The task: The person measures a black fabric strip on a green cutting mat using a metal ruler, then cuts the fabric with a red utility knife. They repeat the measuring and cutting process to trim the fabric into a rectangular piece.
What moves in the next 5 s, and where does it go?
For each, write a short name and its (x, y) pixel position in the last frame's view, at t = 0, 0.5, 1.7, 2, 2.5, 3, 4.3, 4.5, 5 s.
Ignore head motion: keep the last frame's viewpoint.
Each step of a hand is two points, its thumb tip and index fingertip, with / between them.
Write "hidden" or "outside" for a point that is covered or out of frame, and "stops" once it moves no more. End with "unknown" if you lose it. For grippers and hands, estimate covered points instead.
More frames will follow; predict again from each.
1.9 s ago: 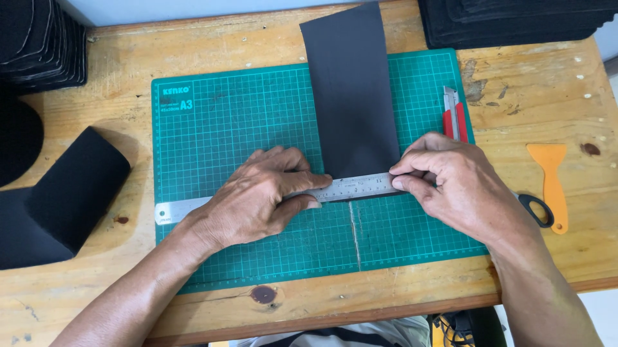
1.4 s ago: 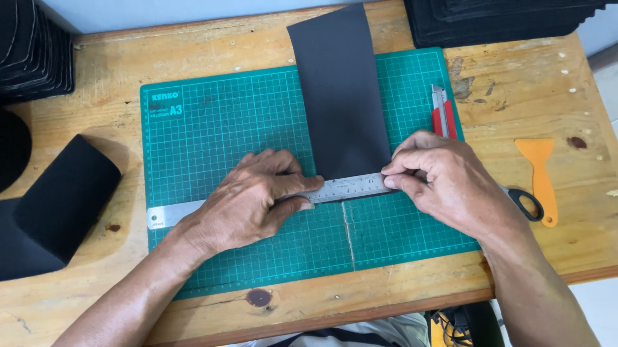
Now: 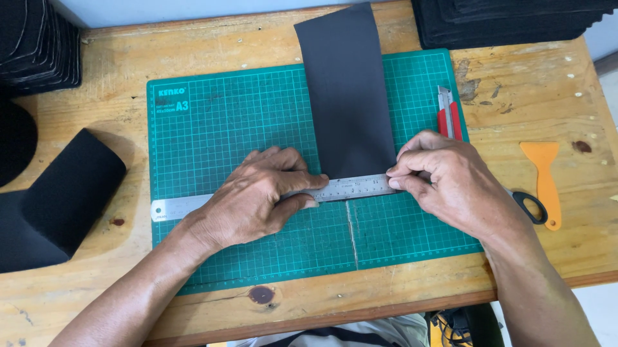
red utility knife: (450, 128) (450, 128) (450, 128) (450, 128) (450, 128) (452, 145) (423, 240) stops
left hand: (312, 203)/(327, 184) (312, 203)/(327, 184) (310, 198)/(328, 186) (332, 185)/(353, 176) (361, 195)/(371, 201) (368, 194)/(368, 203) (360, 193)/(386, 192) (359, 193)/(390, 190) (359, 192)/(394, 192)
right hand: (391, 182)/(386, 176) (392, 182)/(386, 176) (393, 180)/(390, 181) (391, 180)/(391, 181) (405, 171)/(400, 176) (442, 131)/(457, 102) (409, 230)/(408, 197) stops

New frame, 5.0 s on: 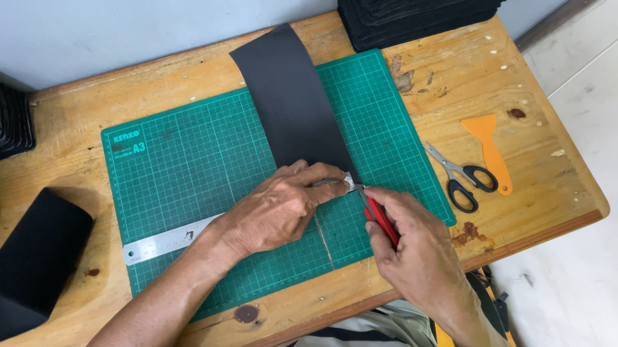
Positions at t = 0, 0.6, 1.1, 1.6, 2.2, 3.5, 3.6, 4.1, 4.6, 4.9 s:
red utility knife: (386, 230) (379, 225) (378, 225) (401, 246) (391, 234) (414, 180) (392, 145) stops
left hand: (320, 196)/(351, 190) (314, 197)/(351, 185) (315, 196)/(351, 187) (315, 200)/(352, 185) (317, 197)/(350, 185) (315, 198)/(350, 187) (315, 197)/(350, 188) (306, 201)/(352, 187) (306, 188)/(342, 184) (299, 179)/(335, 179)
right hand: (370, 223)/(366, 189) (369, 224)/(357, 190) (370, 222)/(355, 192) (383, 237)/(372, 200) (372, 219)/(365, 185) (394, 172)/(391, 141) (368, 192)/(365, 171) (365, 174)/(355, 182) (362, 177)/(352, 185) (369, 175)/(352, 184)

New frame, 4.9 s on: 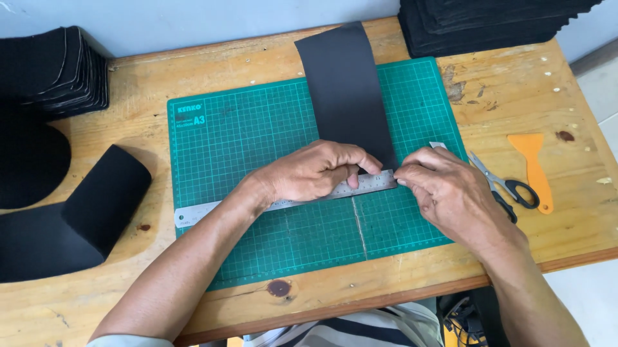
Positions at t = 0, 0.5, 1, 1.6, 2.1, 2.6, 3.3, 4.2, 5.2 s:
metal ruler: (286, 200) (286, 199) (269, 169) (271, 163) (269, 162) (270, 155) (273, 153) stops
black fabric strip: (348, 107) (348, 107) (366, 182) (392, 216) (386, 215) (387, 214) (384, 208) stops
left hand: (349, 167)/(382, 173) (332, 199)/(339, 175) (315, 146)/(330, 135) (317, 151)/(337, 145) (317, 141)/(334, 128) (307, 133)/(328, 129) (309, 135)/(331, 125) (313, 140)/(334, 125) (303, 142)/(319, 132)
right hand: (416, 173)/(398, 180) (405, 178)/(400, 187) (459, 247)/(430, 246) (426, 243)/(420, 217) (374, 222)/(384, 147) (369, 208)/(375, 135) stops

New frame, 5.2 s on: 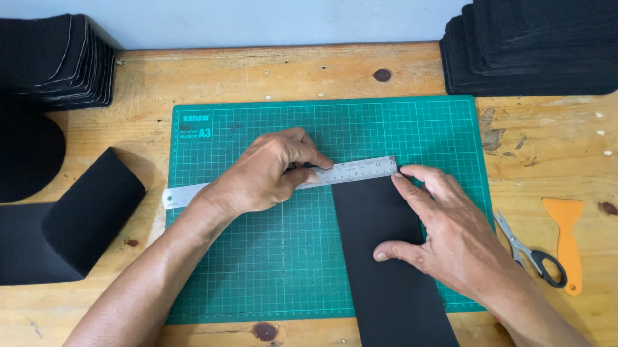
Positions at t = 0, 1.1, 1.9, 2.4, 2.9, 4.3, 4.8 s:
right hand: (375, 254)/(393, 178) (377, 254)/(392, 178) (375, 255)/(396, 174) (375, 254)/(392, 169) (375, 254)/(390, 172) (377, 255)/(388, 173) (375, 256)/(397, 160)

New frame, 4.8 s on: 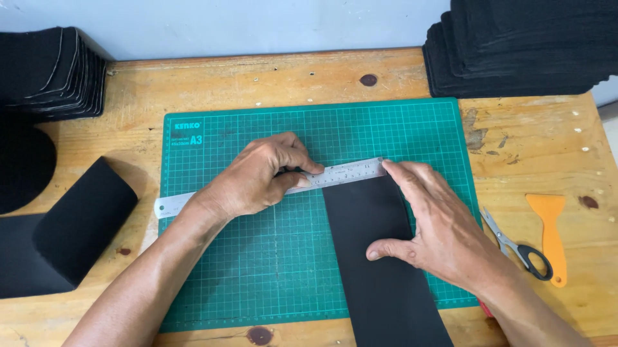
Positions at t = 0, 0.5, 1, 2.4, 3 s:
left hand: (306, 179)/(323, 171) (306, 179)/(323, 171) (306, 179)/(321, 171) (346, 193)/(369, 183) (348, 195)/(367, 193)
right hand: (366, 256)/(384, 161) (365, 257)/(374, 174) (368, 257)/(371, 178) (474, 197)/(470, 171) (502, 263)/(445, 241)

